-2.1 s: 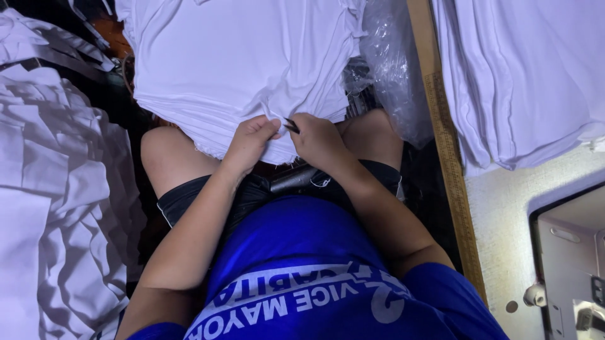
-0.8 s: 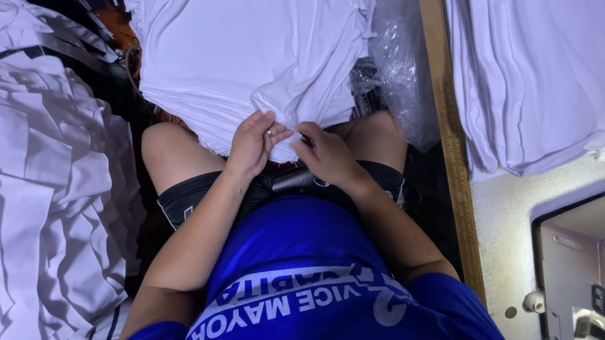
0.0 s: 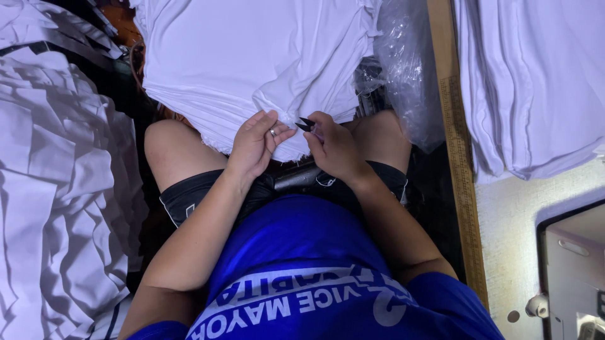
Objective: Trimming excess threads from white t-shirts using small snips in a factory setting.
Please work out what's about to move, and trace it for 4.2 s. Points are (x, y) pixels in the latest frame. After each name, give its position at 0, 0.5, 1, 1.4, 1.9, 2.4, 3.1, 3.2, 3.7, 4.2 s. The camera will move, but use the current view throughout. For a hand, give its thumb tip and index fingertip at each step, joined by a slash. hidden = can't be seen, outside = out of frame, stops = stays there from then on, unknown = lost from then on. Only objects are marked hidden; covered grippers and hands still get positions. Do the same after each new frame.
small black-bladed thread snips: (310, 127) (306, 126) (306, 159) (308, 126) (312, 130) (310, 128) (307, 129) (307, 128) (310, 127) (305, 128)
right hand: (307, 135)/(310, 119) (300, 134)/(303, 117) (307, 165)/(304, 153) (304, 137)/(309, 122) (309, 139)/(311, 124) (306, 134)/(308, 123) (302, 137)/(306, 123) (301, 137)/(305, 123) (305, 137)/(309, 123) (301, 134)/(302, 124)

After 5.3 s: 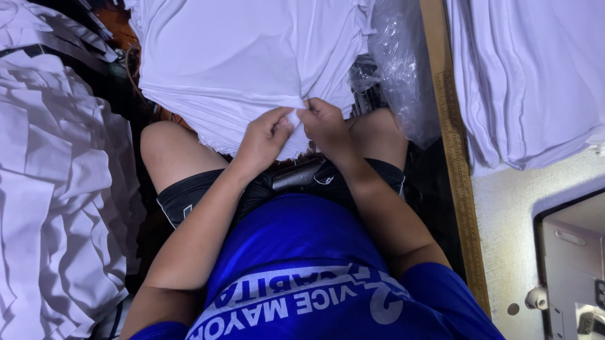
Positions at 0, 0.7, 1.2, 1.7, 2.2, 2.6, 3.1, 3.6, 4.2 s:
small black-bladed thread snips: (311, 110) (321, 112) (304, 137) (323, 123) (307, 125) (325, 113) (328, 114) (295, 144) (295, 117)
white t-shirt: (252, 51) (257, 51) (257, 51) (253, 53) (253, 56) (254, 53) (257, 56) (259, 35) (258, 34)
left hand: (292, 121)/(295, 111) (289, 117)/(294, 122) (289, 118)/(293, 122) (288, 120)/(294, 127) (286, 176)/(286, 178) (303, 133)/(297, 128) (304, 150)/(287, 136) (206, 46)/(182, 20) (292, 135)/(295, 139)
right hand: (300, 111)/(296, 115) (306, 108)/(304, 121) (302, 127)/(296, 138) (304, 119)/(315, 116) (305, 125)/(304, 123) (308, 111)/(320, 124) (309, 110)/(311, 123) (296, 149)/(301, 144) (279, 116)/(280, 119)

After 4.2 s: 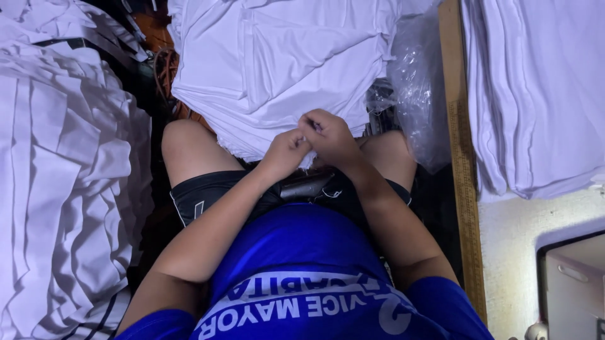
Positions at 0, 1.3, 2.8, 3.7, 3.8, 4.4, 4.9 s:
small black-bladed thread snips: (315, 126) (332, 146) (326, 162) (328, 134) (331, 133) (337, 133) (324, 155)
left hand: (308, 143)/(310, 148) (309, 125)/(309, 138) (304, 130)/(302, 143) (317, 141)/(318, 134) (314, 137)/(317, 132) (311, 134)/(313, 141) (307, 130)/(311, 134)
right hand: (301, 123)/(300, 126) (323, 153)/(329, 139) (317, 167)/(320, 156) (318, 134)/(315, 137) (319, 133)/(314, 137) (322, 134)/(322, 139) (324, 146)/(316, 156)

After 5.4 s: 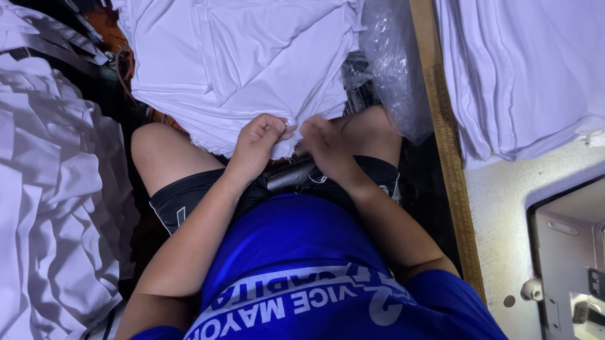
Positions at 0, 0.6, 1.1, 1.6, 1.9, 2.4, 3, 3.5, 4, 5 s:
small black-bladed thread snips: (317, 134) (292, 73) (283, 121) (282, 84) (308, 111) (310, 124) (309, 121) (310, 120) (299, 119) (298, 134)
white t-shirt: (277, 82) (260, 50) (255, 41) (255, 41) (255, 41) hidden hidden hidden hidden hidden
white t-shirt: hidden (258, 113) (268, 101) (268, 87) stops
left hand: (282, 126)/(287, 127) (270, 176)/(271, 184) (270, 171)/(273, 174) (277, 108)/(281, 121) (276, 107)/(275, 121) (270, 107)/(273, 116) (275, 110)/(277, 119) (279, 116)/(280, 125) (280, 113)/(281, 121) (271, 108)/(274, 114)
right hand: (301, 125)/(297, 132) (284, 77)/(287, 89) (284, 124)/(288, 123) (268, 88)/(264, 91) (291, 116)/(290, 116) (290, 129)/(298, 127) (293, 121)/(292, 119) (294, 119)/(294, 119) (289, 127)/(293, 115) (287, 134)/(287, 126)

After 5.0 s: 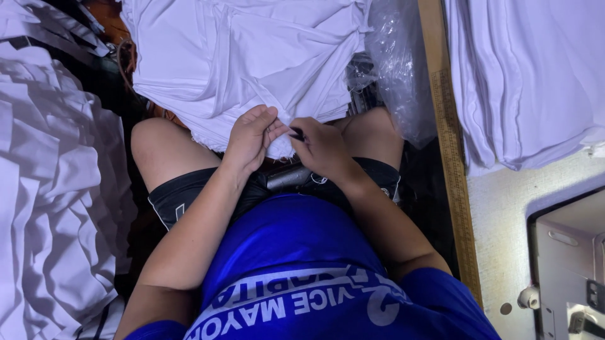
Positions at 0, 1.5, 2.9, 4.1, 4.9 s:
small black-bladed thread snips: (302, 136) (301, 123) (318, 141) (306, 127) (306, 120)
left hand: (274, 109)/(277, 115) (274, 111)/(275, 118) (273, 108)/(276, 116) (271, 108)/(274, 115) (286, 121)/(287, 116)
right hand: (291, 136)/(290, 128) (293, 132)/(296, 120) (301, 144)/(304, 149) (302, 130)/(301, 125) (293, 123)/(291, 116)

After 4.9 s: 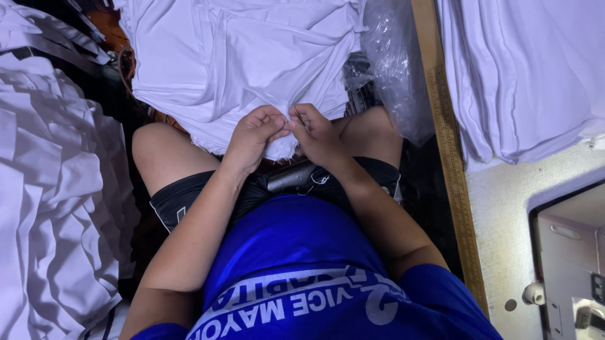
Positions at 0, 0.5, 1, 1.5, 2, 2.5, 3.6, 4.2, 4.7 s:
small black-bladed thread snips: (302, 119) (306, 111) (312, 117) (320, 119) (317, 124) (315, 124) (322, 129) (323, 119) (323, 121)
left hand: (283, 121)/(283, 117) (286, 124)/(290, 103) (300, 127)/(289, 122) (280, 121)/(289, 123) (293, 132)/(298, 132) (291, 122)/(295, 125) (288, 130)/(292, 135) (296, 136)/(286, 137) (287, 145)/(294, 149)
right hand: (289, 123)/(287, 116) (289, 112)/(290, 120) (295, 118)/(302, 123) (306, 123)/(310, 127) (303, 128)/(309, 130) (301, 125)/(304, 129) (297, 132)/(308, 120) (310, 116)/(309, 121) (310, 118)/(309, 123)

